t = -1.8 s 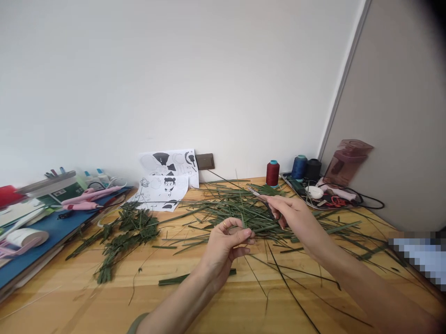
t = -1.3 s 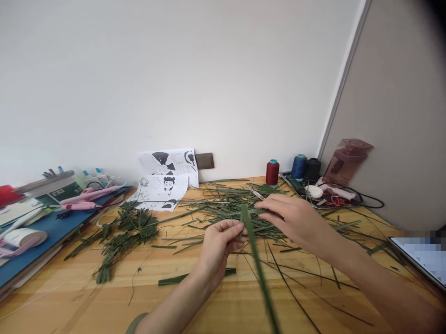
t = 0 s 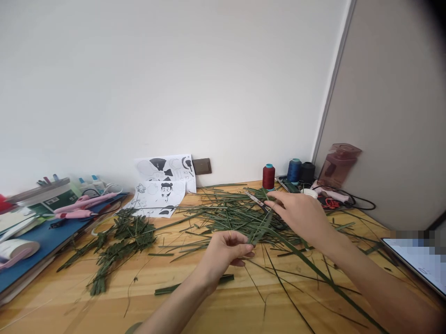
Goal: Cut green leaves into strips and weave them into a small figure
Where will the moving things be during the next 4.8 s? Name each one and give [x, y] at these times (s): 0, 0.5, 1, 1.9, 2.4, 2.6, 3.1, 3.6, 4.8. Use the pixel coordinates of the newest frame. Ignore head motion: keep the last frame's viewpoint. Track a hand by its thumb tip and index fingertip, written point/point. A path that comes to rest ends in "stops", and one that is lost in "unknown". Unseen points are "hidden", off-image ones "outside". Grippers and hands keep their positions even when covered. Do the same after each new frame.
long split green leaf: [262, 228] [259, 237] [244, 224] [242, 223] [250, 230] [251, 232] [244, 224] [251, 234] [253, 227]
left hand: [256, 246]/[251, 248] [257, 255]/[254, 250] [246, 234]/[240, 235] [243, 229]/[240, 233] [250, 238]/[243, 238] [250, 240]/[246, 237] [231, 225]/[232, 225] [238, 233]/[236, 232] [258, 245]/[254, 248]
right hand: [270, 201]/[267, 194] [271, 204]/[259, 203] [249, 225]/[247, 230] [251, 213]/[244, 217] [249, 221]/[246, 219] [248, 222]/[246, 220] [257, 220]/[251, 227] [270, 207]/[268, 211] [255, 205]/[251, 210]

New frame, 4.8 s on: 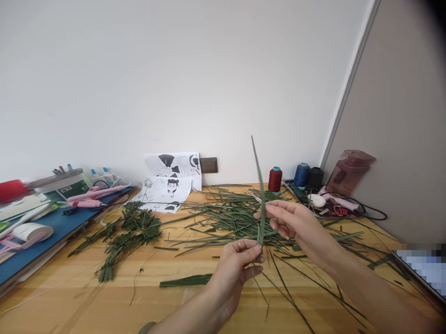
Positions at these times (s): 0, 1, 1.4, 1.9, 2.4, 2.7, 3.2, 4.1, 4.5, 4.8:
long split green leaf: [261, 228] [251, 228] [250, 227] [260, 228] [264, 232] [260, 234] [261, 232] [263, 235] [246, 217] [243, 216]
left hand: [266, 246]/[261, 249] [255, 239]/[250, 245] [253, 238]/[250, 242] [259, 244]/[255, 246] [263, 244]/[255, 245] [259, 239]/[252, 238] [260, 241]/[255, 238] [263, 244]/[257, 232] [243, 223]/[241, 211] [239, 220]/[238, 212]
right hand: [264, 207]/[259, 211] [264, 216]/[258, 212] [276, 225]/[266, 226] [277, 216]/[266, 220] [271, 220]/[262, 223] [265, 225]/[275, 243] [265, 223]/[257, 225] [271, 225]/[254, 230] [264, 212]/[265, 224] [250, 233]/[251, 245]

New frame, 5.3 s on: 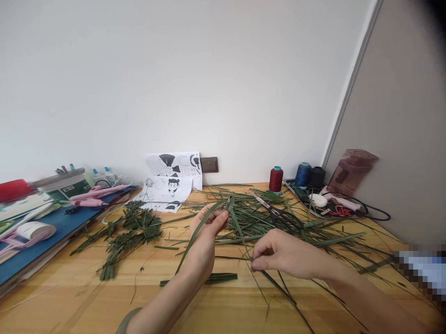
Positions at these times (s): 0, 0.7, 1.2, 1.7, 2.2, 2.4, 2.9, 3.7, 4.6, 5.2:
long split green leaf: [231, 208] [250, 227] [249, 226] [253, 229] [252, 227] [252, 228] [249, 228] [255, 233] [247, 242] [250, 254]
left hand: [229, 211]/[223, 205] [250, 229]/[249, 231] [246, 225]/[245, 231] [251, 231]/[249, 229] [253, 232]/[250, 233] [252, 232]/[250, 235] [248, 227]/[246, 232] [251, 234]/[251, 239] [242, 231]/[241, 233] [243, 256]/[242, 254]
right hand: [254, 268]/[262, 278] [254, 229]/[256, 238] [255, 233]/[260, 244] [257, 230]/[259, 240] [254, 236]/[252, 243] [255, 238]/[254, 247] [262, 217]/[254, 231] [296, 189]/[278, 195] [295, 238]/[304, 244] [295, 218]/[289, 225]

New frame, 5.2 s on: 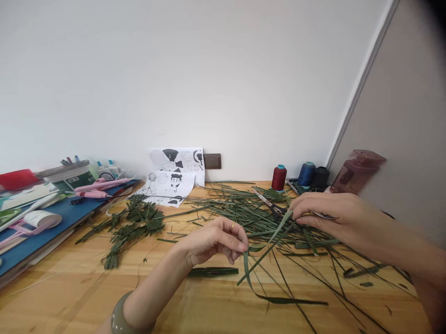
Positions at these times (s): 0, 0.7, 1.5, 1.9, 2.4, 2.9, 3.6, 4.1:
long split green leaf: [254, 250] [256, 219] [255, 218] [255, 231] [246, 220] [239, 217] [252, 220] [249, 216]
left hand: [247, 251]/[245, 249] [239, 215]/[240, 218] [241, 246]/[259, 235] [244, 236]/[255, 236] [243, 215]/[236, 212] [233, 207]/[231, 202] [252, 221]/[251, 219] [244, 214]/[240, 219]
right hand: [301, 216]/[294, 223] [285, 213]/[286, 221] [265, 217]/[282, 234] [259, 222]/[274, 248] [249, 232]/[247, 234] [253, 236]/[257, 249] [259, 224]/[252, 230] [268, 226]/[271, 241]

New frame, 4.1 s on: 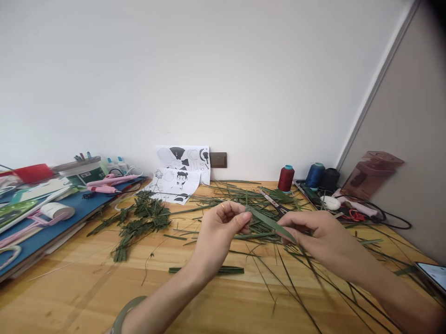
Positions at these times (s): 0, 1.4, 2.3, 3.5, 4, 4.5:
long split green leaf: [258, 216] [269, 232] [265, 229] [261, 223] [260, 222] [260, 226]
left hand: [253, 213]/[248, 219] [268, 232]/[264, 229] [256, 213]/[268, 223] [253, 216]/[251, 214] [258, 223]/[253, 214] [265, 237]/[267, 221]
right hand: [277, 226]/[280, 242] [274, 235]/[280, 237] [273, 225]/[274, 235] [274, 238]/[270, 231] [279, 229]/[270, 226] [276, 234]/[262, 213]

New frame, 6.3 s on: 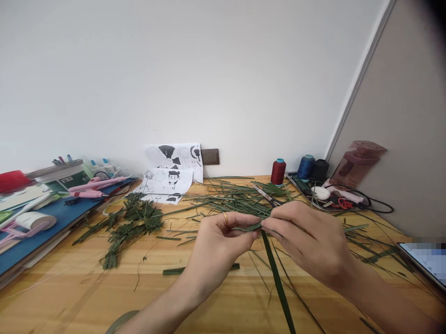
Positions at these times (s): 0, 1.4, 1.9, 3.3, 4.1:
left hand: [262, 235]/[262, 224] [256, 238]/[268, 234] [255, 232]/[262, 227] [259, 245]/[272, 236] [261, 241]/[272, 242]
right hand: [275, 227]/[265, 226] [280, 229]/[267, 233] [278, 230]/[263, 233] [267, 232]/[262, 237] [270, 229]/[271, 234]

